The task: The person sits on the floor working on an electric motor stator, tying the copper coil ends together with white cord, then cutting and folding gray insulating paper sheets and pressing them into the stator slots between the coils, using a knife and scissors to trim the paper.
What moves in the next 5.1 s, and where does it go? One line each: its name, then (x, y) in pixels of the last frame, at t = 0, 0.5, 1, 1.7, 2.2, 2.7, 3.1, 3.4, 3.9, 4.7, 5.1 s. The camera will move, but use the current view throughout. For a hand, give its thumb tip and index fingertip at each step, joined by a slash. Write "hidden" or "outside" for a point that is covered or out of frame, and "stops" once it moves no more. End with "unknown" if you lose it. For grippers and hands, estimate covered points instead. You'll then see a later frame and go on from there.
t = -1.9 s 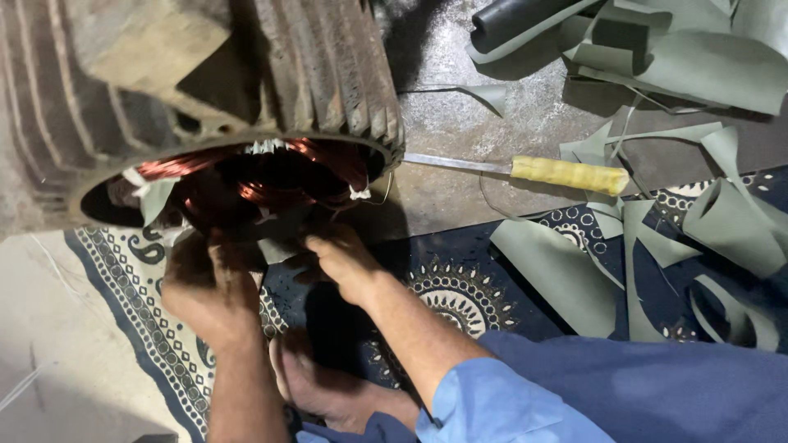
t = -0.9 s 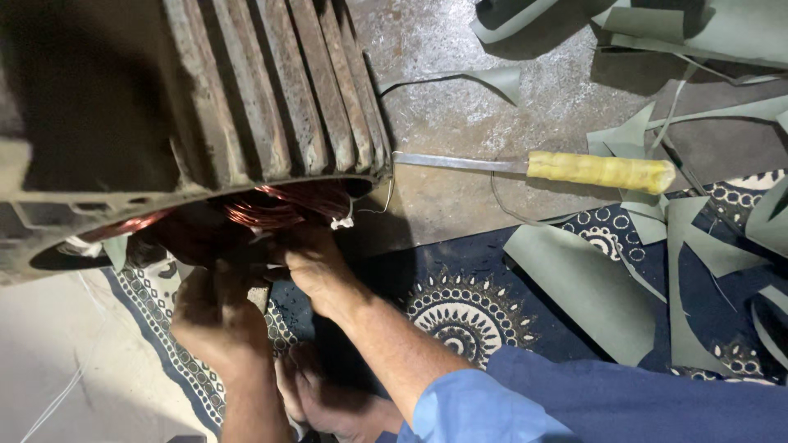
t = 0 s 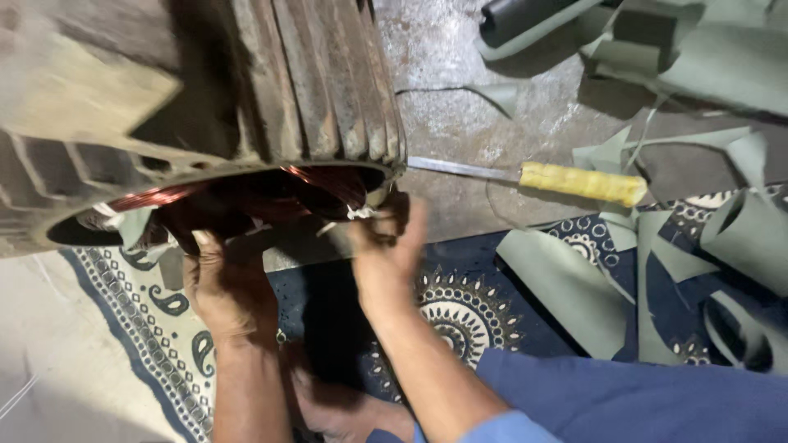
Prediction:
left hand: (204, 231)/(206, 208) (210, 242)/(214, 202) (249, 218)/(232, 185) (256, 215)/(249, 210) (255, 219)/(241, 195) (197, 239)/(214, 207) (178, 237)/(221, 207) (161, 234)/(202, 199) (169, 243)/(208, 190) (196, 231)/(235, 223) (196, 224)/(223, 192)
right hand: (350, 224)/(383, 191) (186, 63)/outside (165, 102)/outside (121, 105)/outside (107, 124)/outside (69, 164)/outside (76, 170)/outside (68, 168)/outside (93, 168)/outside (130, 107)/outside (133, 110)/outside

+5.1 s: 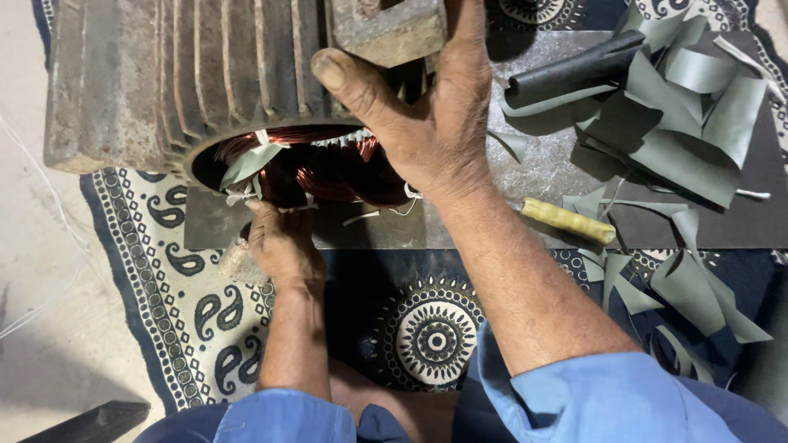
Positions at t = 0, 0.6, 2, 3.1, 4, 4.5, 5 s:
gray insulating paper sheet: hidden hidden hidden (554, 302) (507, 368) (332, 241) (313, 229)
left hand: (247, 193)/(271, 174) (297, 180)/(271, 182) (290, 181)/(287, 181) (492, 338)/(481, 316) (478, 355)/(449, 290) (325, 245)/(329, 251) (324, 239)/(320, 241)
right hand: (329, 83)/outside (334, 91)/outside (330, 95)/outside (580, 322)/(585, 294) (546, 308)/(530, 294) (380, 329)/(383, 265) (376, 290)/(374, 246)

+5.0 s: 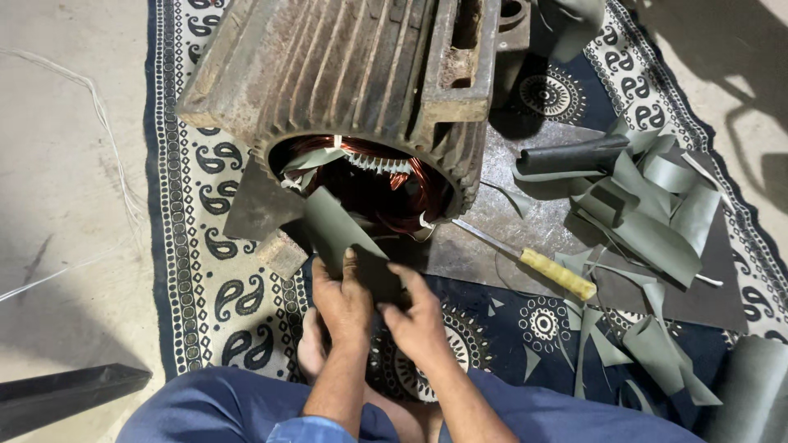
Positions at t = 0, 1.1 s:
left hand: (351, 252)/(345, 254) (333, 249)/(319, 243)
right hand: (384, 307)/(390, 268) (377, 302)/(394, 251)

